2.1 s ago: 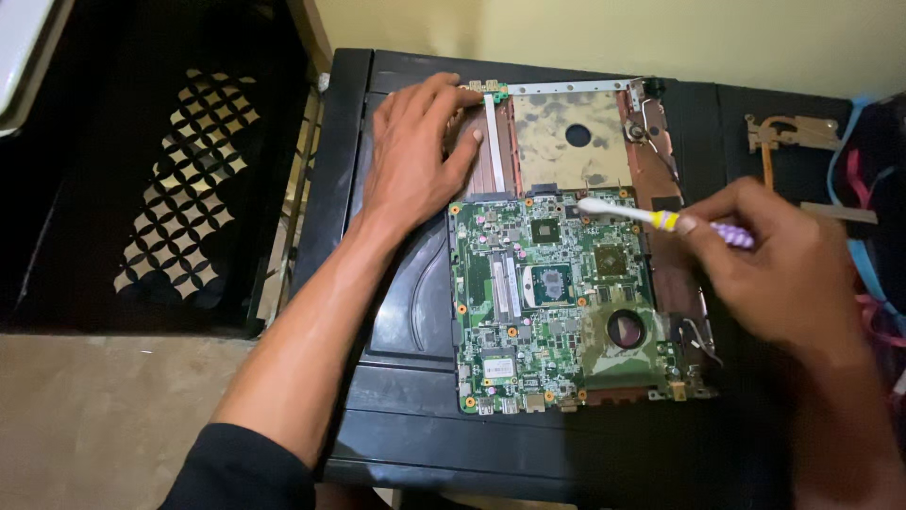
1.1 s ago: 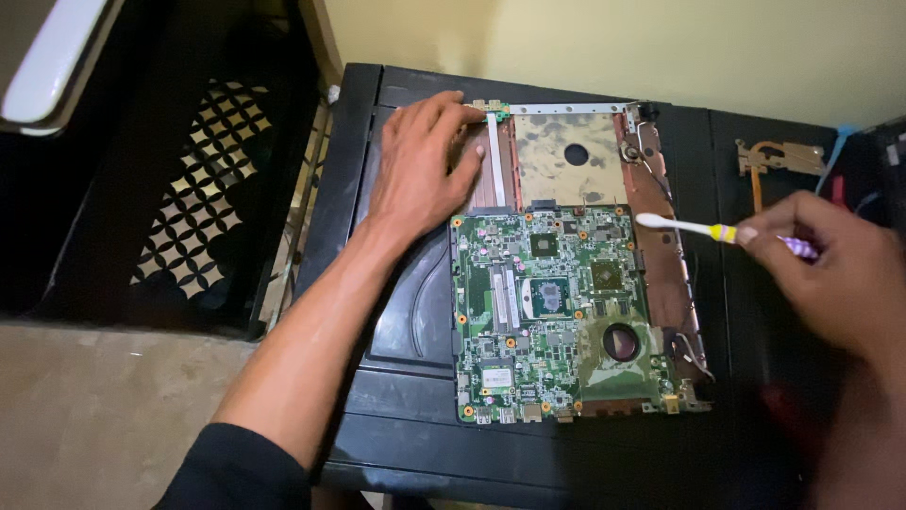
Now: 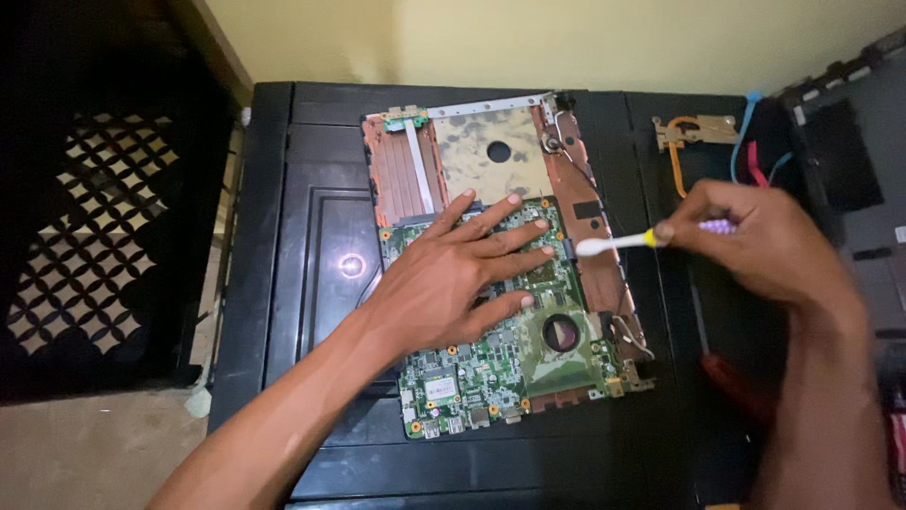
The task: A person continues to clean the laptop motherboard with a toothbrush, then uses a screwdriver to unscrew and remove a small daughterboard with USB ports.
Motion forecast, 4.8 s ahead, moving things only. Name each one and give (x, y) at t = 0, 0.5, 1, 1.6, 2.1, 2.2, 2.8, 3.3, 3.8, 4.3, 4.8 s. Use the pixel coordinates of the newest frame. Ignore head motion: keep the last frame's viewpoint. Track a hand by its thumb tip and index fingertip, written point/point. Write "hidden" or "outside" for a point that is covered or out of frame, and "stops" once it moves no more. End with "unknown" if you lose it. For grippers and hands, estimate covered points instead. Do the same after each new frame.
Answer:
white toothbrush with yellow and purple handle: (653, 238) (653, 228) (652, 228) (649, 247) (639, 236) (644, 247) (604, 227) (580, 218) (538, 221) (536, 217) (529, 217)
left hand: (529, 298)/(552, 250) (526, 298)/(550, 250) (530, 298)/(549, 252) (529, 296)/(551, 251) (530, 296)/(550, 253) (530, 297)/(547, 253) (494, 259)/(523, 225) (460, 222)/(462, 202) (442, 205)/(463, 197) (447, 207)/(468, 201) (429, 199)/(466, 200)
right hand: (661, 235)/(666, 239) (665, 227)/(673, 228) (665, 222)/(667, 233) (656, 243)/(670, 256) (653, 227)/(655, 243) (653, 240)/(664, 255) (616, 220)/(619, 227) (598, 218)/(589, 213) (561, 228)/(547, 212) (550, 215)/(539, 200) (542, 216)/(533, 207)

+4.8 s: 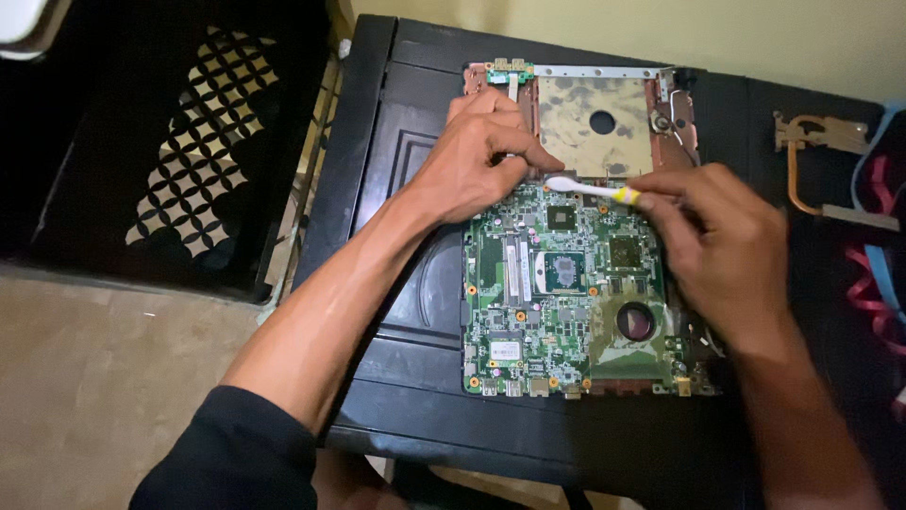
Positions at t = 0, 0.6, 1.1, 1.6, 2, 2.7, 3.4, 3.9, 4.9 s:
white toothbrush with yellow and purple handle: (626, 195) (613, 193) (583, 200) (583, 195) (565, 198) (618, 201) (650, 196) stops
left hand: (520, 160)/(558, 168) (521, 124)/(561, 159) (520, 124)/(564, 158) (510, 135)/(553, 158) (517, 140)/(545, 170) (523, 143)/(556, 166) (524, 148)/(562, 165) stops
right hand: (640, 197)/(633, 186) (632, 194)/(630, 186) (595, 214)/(598, 195) (595, 200)/(596, 185) (577, 210)/(576, 192) (635, 209)/(628, 192) (666, 198)/(663, 182) (662, 194)/(657, 189) (666, 190)/(669, 183)

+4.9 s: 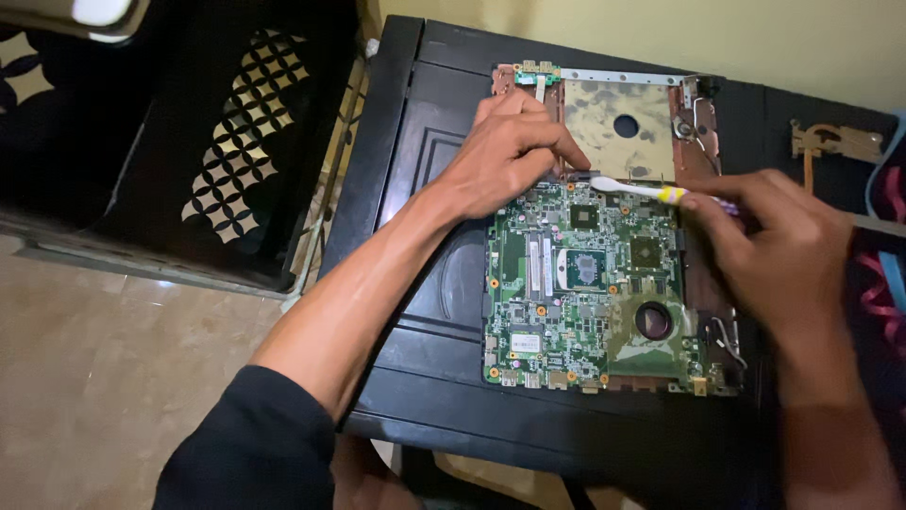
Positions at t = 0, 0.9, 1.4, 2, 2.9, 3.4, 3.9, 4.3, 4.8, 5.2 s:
white toothbrush with yellow and purple handle: (670, 195) (704, 173) (648, 200) (657, 193) (716, 192) (709, 196) (703, 192) (653, 213) (651, 210) (655, 223)
right hand: (687, 194)/(691, 187) (735, 170)/(734, 173) (670, 197)/(670, 193) (678, 188)/(676, 184) (764, 180)/(749, 172) (756, 183)/(741, 179) (746, 182)/(728, 176) (678, 213)/(668, 197) (671, 211)/(661, 196) (682, 231)/(663, 215)

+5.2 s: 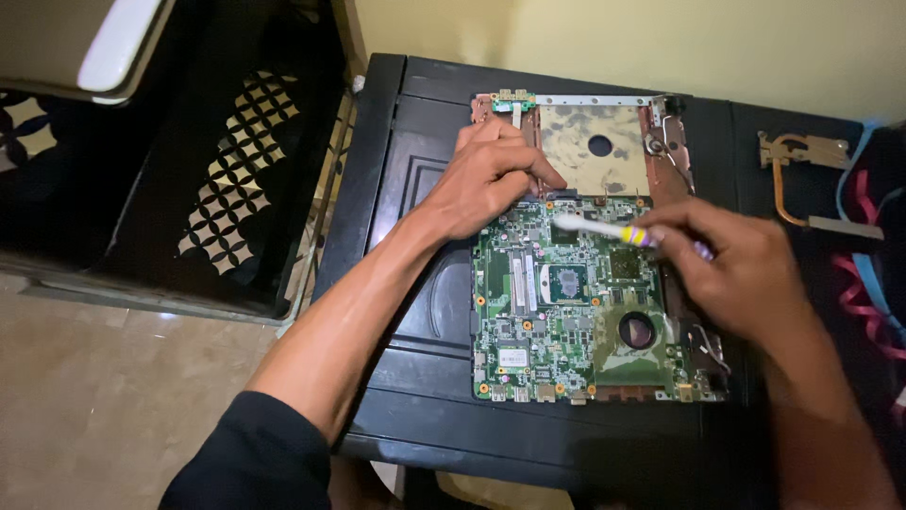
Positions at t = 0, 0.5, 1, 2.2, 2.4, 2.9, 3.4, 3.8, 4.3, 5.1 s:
white toothbrush with yellow and purple handle: (633, 235) (666, 242) (676, 242) (718, 203) (659, 216) (674, 204) (663, 212) (664, 229) (628, 234) (659, 230)
right hand: (659, 242)/(640, 227) (693, 240)/(675, 230) (711, 230)/(688, 230) (764, 189)/(750, 181) (672, 211)/(678, 200) (690, 191)/(693, 197) (678, 202)/(686, 207) (686, 210)/(686, 205) (636, 234)/(637, 226) (690, 226)/(678, 222)

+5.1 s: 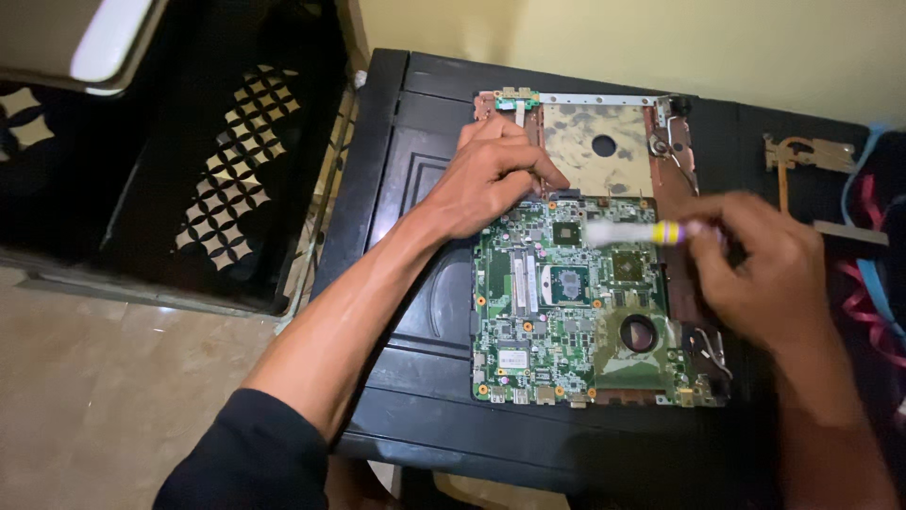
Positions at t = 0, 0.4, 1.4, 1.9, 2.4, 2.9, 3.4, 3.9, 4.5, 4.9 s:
white toothbrush with yellow and purple handle: (664, 232) (680, 212) (613, 275) (575, 310) (595, 318) (613, 333) (624, 302) (568, 337) (541, 343) (522, 370)
right hand: (695, 229)/(683, 225) (709, 206)/(687, 193) (619, 272)/(625, 263) (574, 310)/(590, 302) (597, 301)/(626, 314) (603, 317)/(623, 322) (621, 290)/(629, 268) (563, 334)/(571, 326) (534, 343)/(554, 334) (514, 373)/(540, 357)

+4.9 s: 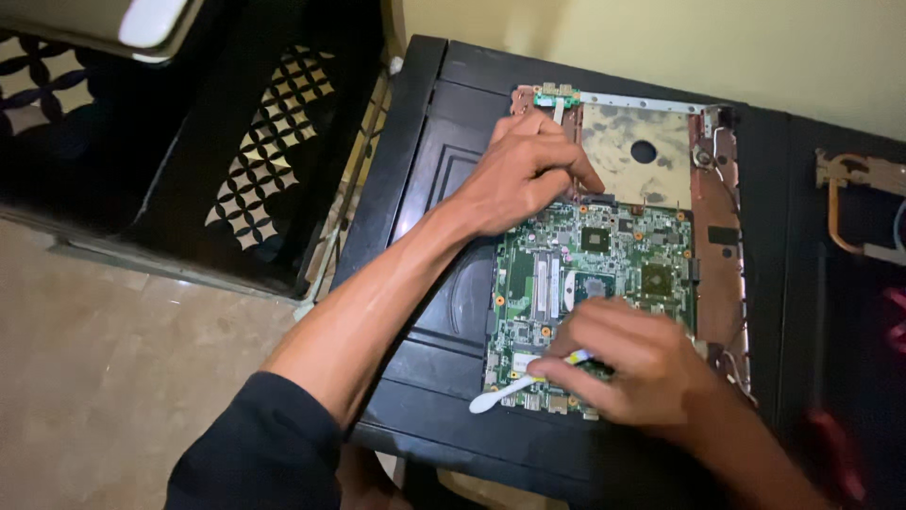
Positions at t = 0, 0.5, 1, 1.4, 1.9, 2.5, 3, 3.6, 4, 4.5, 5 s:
white toothbrush with yellow and purple handle: (538, 375) (612, 364) (615, 383) (615, 399) (646, 379) (686, 326) (720, 257) (803, 212) (792, 242) (738, 277) (714, 280)
left hand: (566, 176)/(597, 190) (566, 174)/(599, 189) (563, 178)/(592, 191) (566, 174)/(592, 191) (561, 172)/(588, 189) (563, 174)/(593, 190) (560, 183)/(590, 188) (639, 325)/(690, 267) (642, 311)/(679, 246) (578, 113)/(580, 89) (535, 99)/(545, 93)
right hand: (529, 377)/(558, 364) (602, 350)/(631, 360) (610, 341)/(634, 365) (629, 339)/(644, 372) (655, 320)/(676, 360) (703, 261)/(731, 299) (737, 217)/(746, 244) (798, 233)/(808, 212) (793, 264)/(801, 228) (754, 310)/(742, 258) (725, 299)/(713, 258)

